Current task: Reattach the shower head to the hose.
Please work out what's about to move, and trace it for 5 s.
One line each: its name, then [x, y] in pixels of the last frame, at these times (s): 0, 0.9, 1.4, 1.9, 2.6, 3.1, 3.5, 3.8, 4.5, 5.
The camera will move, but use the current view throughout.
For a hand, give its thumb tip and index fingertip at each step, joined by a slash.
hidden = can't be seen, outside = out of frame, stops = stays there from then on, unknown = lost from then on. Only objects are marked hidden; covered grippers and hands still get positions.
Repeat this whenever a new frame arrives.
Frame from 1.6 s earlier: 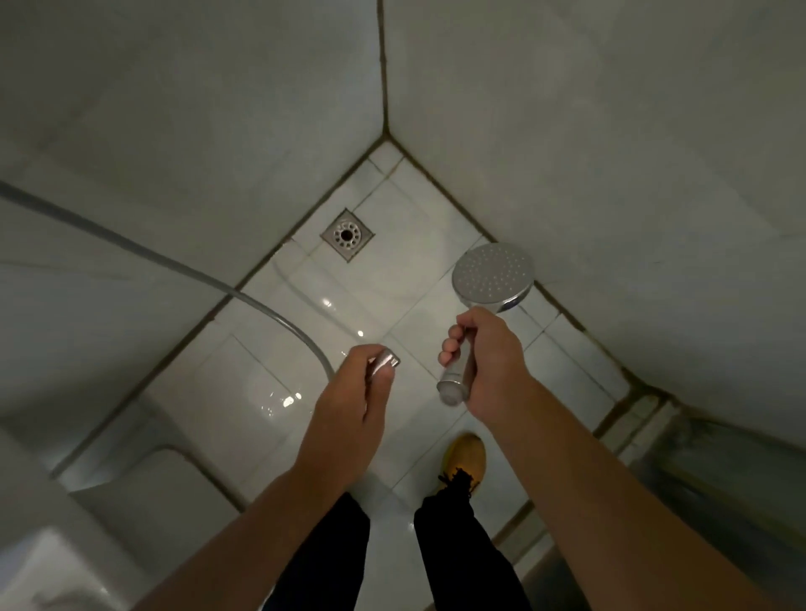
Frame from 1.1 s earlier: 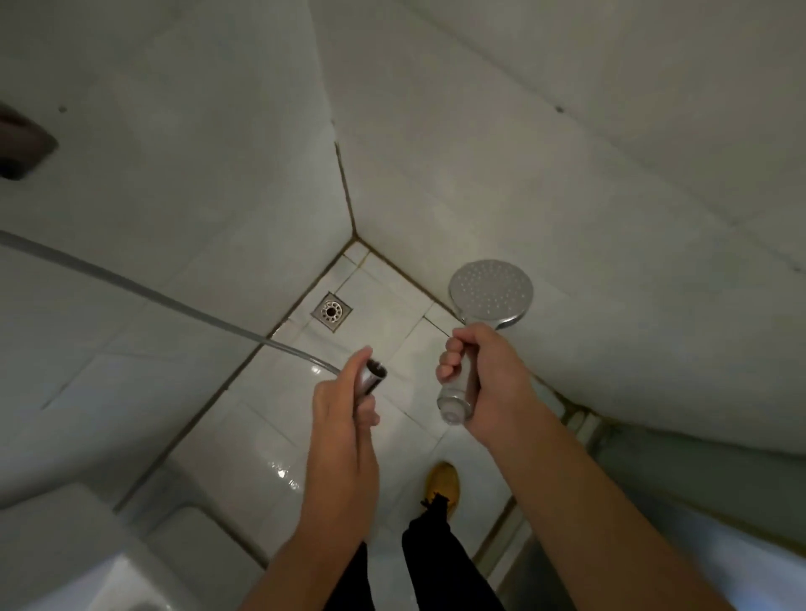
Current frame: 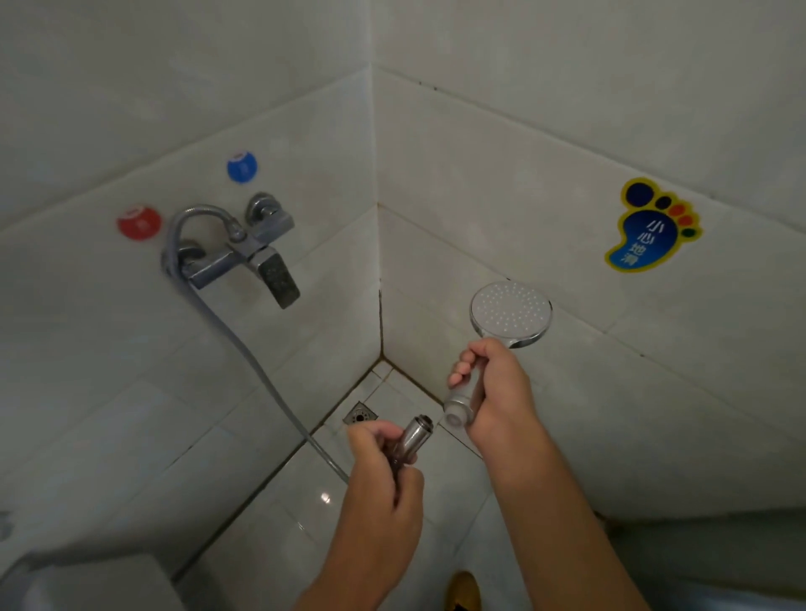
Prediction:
chrome handheld shower head: [505, 324] [592, 308] [596, 323] [584, 342] [582, 341] [581, 343] [587, 349] [592, 348] [574, 343] [569, 344]
flexible metal shower hose: [237, 343] [235, 379] [239, 393] [239, 395] [238, 401] [239, 398] [241, 401] [242, 401] [243, 390] [242, 388]
left hand: [404, 463]/[407, 437] [420, 474]/[425, 463] [438, 485]/[443, 477] [453, 495]/[430, 463] [445, 490]/[454, 492] [465, 501]/[443, 467] [446, 495]/[454, 487] [457, 493]/[462, 462] [457, 476]/[449, 457] [449, 470]/[447, 465]
right hand: [464, 346]/[472, 350] [516, 341]/[520, 338] [521, 357]/[523, 354] [516, 372]/[516, 374] [513, 373]/[515, 373] [512, 377]/[516, 376] [516, 383]/[520, 380] [520, 382]/[523, 376] [501, 373]/[508, 368] [498, 377]/[507, 374]

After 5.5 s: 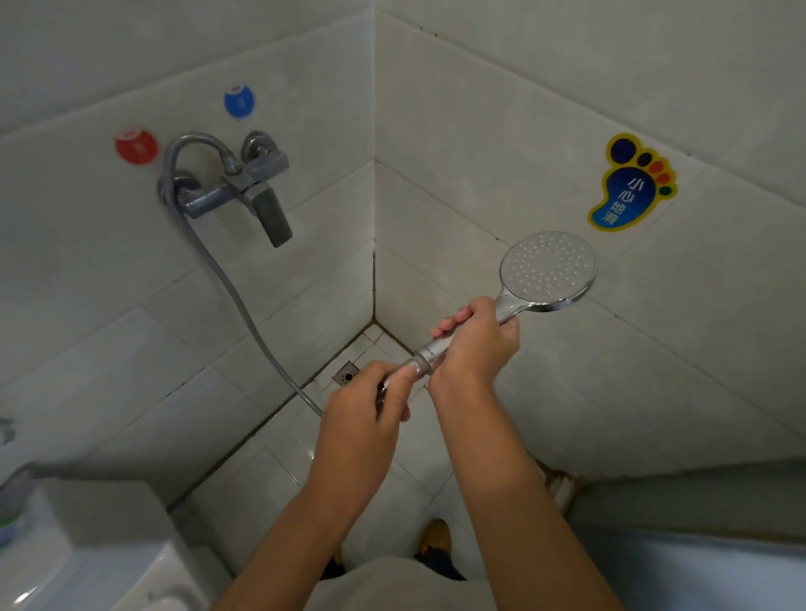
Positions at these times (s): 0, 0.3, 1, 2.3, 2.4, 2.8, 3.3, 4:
chrome handheld shower head: [535, 282] [539, 292] [551, 287] [548, 284] [551, 282] [553, 277] [567, 268] [560, 272]
left hand: [412, 370]/[419, 384] [413, 371]/[406, 358] [404, 391]/[407, 374] [405, 373]/[404, 386] [389, 361]/[401, 395] [387, 366]/[396, 393] stops
right hand: [467, 309]/[476, 307] [471, 309]/[476, 310] [479, 311]/[489, 304] [480, 311]/[488, 304] [481, 310]/[489, 305] [482, 306]/[492, 299] [491, 295]/[497, 290] [490, 301]/[496, 293]

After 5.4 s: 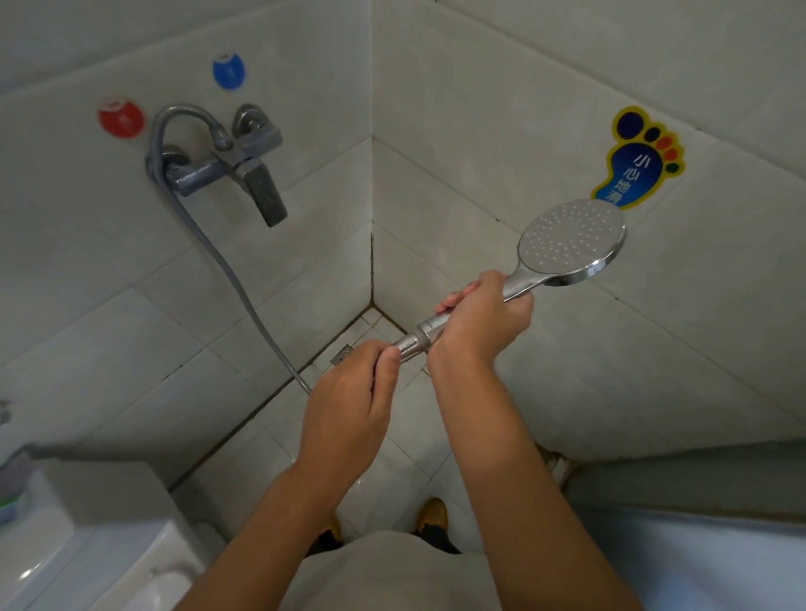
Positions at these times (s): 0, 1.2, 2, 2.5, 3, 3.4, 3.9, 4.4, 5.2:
chrome handheld shower head: [555, 253] [557, 270] [562, 262] [564, 256] [566, 255] [571, 257] [559, 269] [557, 266] [552, 253]
left hand: [396, 349]/[407, 363] [416, 369]/[403, 357] [430, 384]/[412, 360] [402, 364]/[405, 387] [408, 360]/[408, 380] [400, 352]/[407, 376] [406, 355]/[405, 371] [405, 356]/[409, 370] [409, 352]/[408, 356]

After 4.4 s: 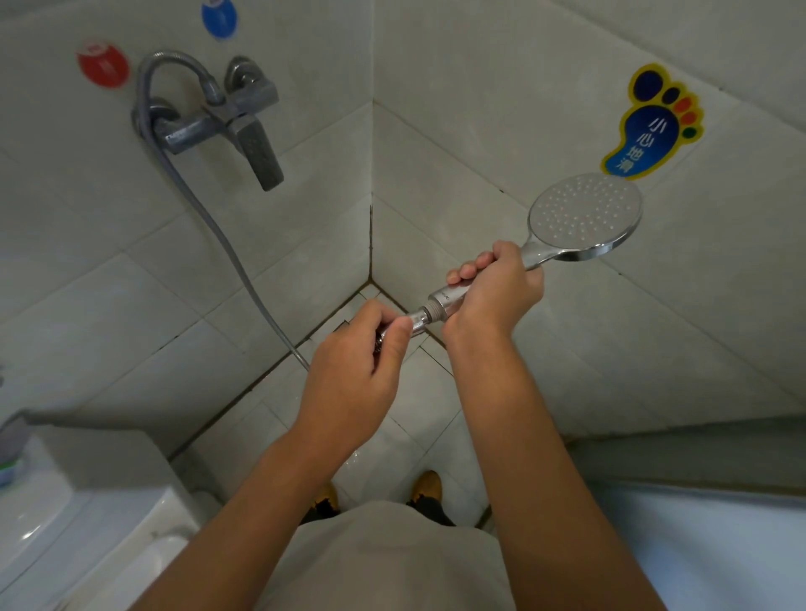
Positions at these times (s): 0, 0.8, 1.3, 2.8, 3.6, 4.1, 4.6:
chrome handheld shower head: [567, 229] [562, 216] [556, 212] [557, 233] [551, 235] [560, 230] [553, 216]
left hand: [407, 319]/[410, 334] [411, 315]/[409, 321] [417, 310]/[414, 318] [418, 321]/[408, 330] [413, 332]/[404, 335] [423, 328]/[419, 340] [406, 332]/[400, 360]
right hand: [485, 257]/[498, 248] [482, 246]/[493, 240] [477, 245]/[487, 239] [478, 265]/[487, 256] [474, 266]/[483, 257] [482, 264]/[490, 252] [478, 257]/[483, 251]

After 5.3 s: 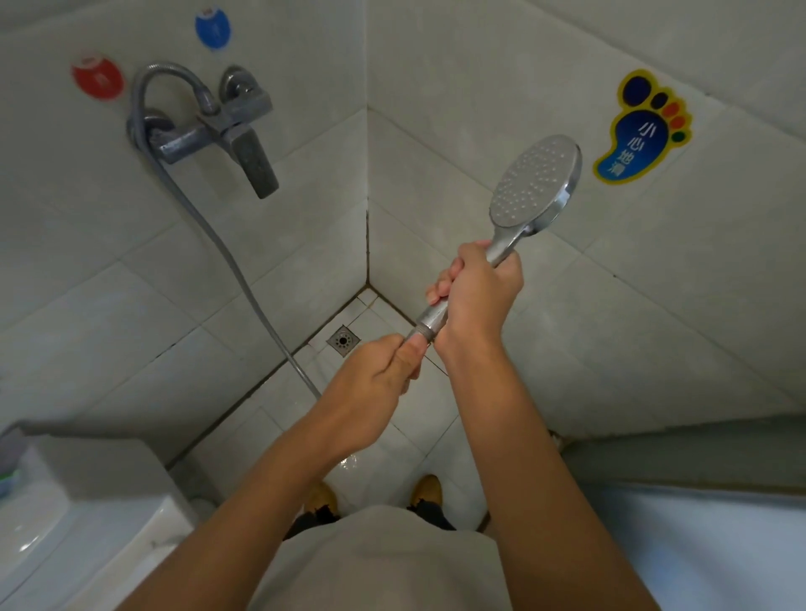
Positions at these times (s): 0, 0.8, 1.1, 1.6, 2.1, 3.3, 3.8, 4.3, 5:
chrome handheld shower head: [526, 200] [564, 220] [565, 211] [562, 218] [542, 207] [570, 198] [571, 225] [568, 226] [565, 233]
flexible metal shower hose: [212, 236] [220, 238] [204, 244] [218, 244] [205, 243] [206, 244] [213, 247] stops
left hand: [421, 333]/[418, 380] [419, 349]/[407, 342] [422, 349]/[412, 353] [428, 352]/[420, 365] [417, 333]/[416, 388] [430, 349]/[425, 354] [435, 356]/[426, 356] [436, 355]/[427, 345] [423, 355]/[422, 360]
right hand: [461, 258]/[473, 245] [488, 263]/[498, 250] [489, 258]/[499, 246] [482, 264]/[497, 250] [464, 250]/[483, 243] [481, 247]/[500, 240] [489, 264]/[506, 254] [484, 266]/[501, 254] [482, 270]/[499, 261]

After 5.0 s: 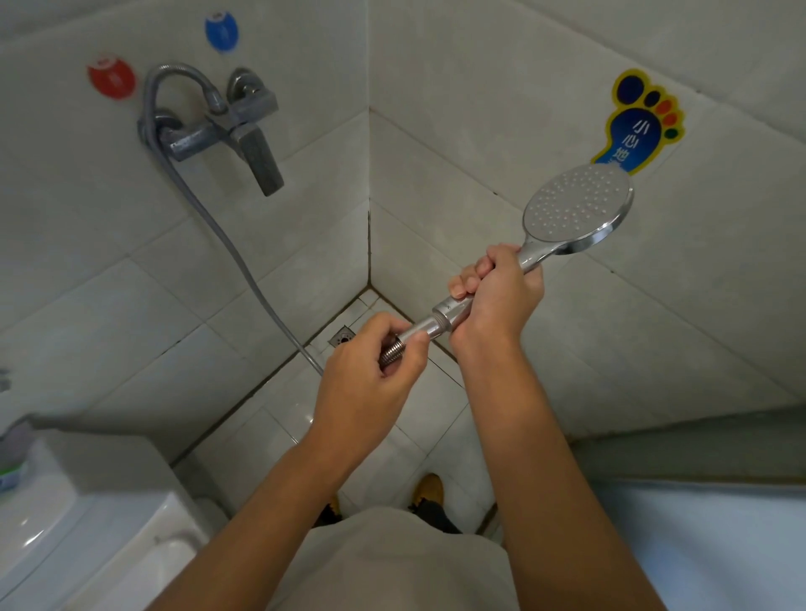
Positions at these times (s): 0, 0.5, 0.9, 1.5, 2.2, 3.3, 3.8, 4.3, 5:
flexible metal shower hose: [223, 237] [218, 239] [219, 241] [223, 237] [226, 231] [233, 225] [235, 219] stops
left hand: [425, 337]/[424, 344] [427, 334]/[425, 344] [440, 342]/[424, 330] [430, 331]/[425, 336] [423, 325]/[422, 336] [427, 310]/[421, 326] [429, 307]/[428, 320] [426, 307]/[423, 314] [441, 313]/[432, 301]

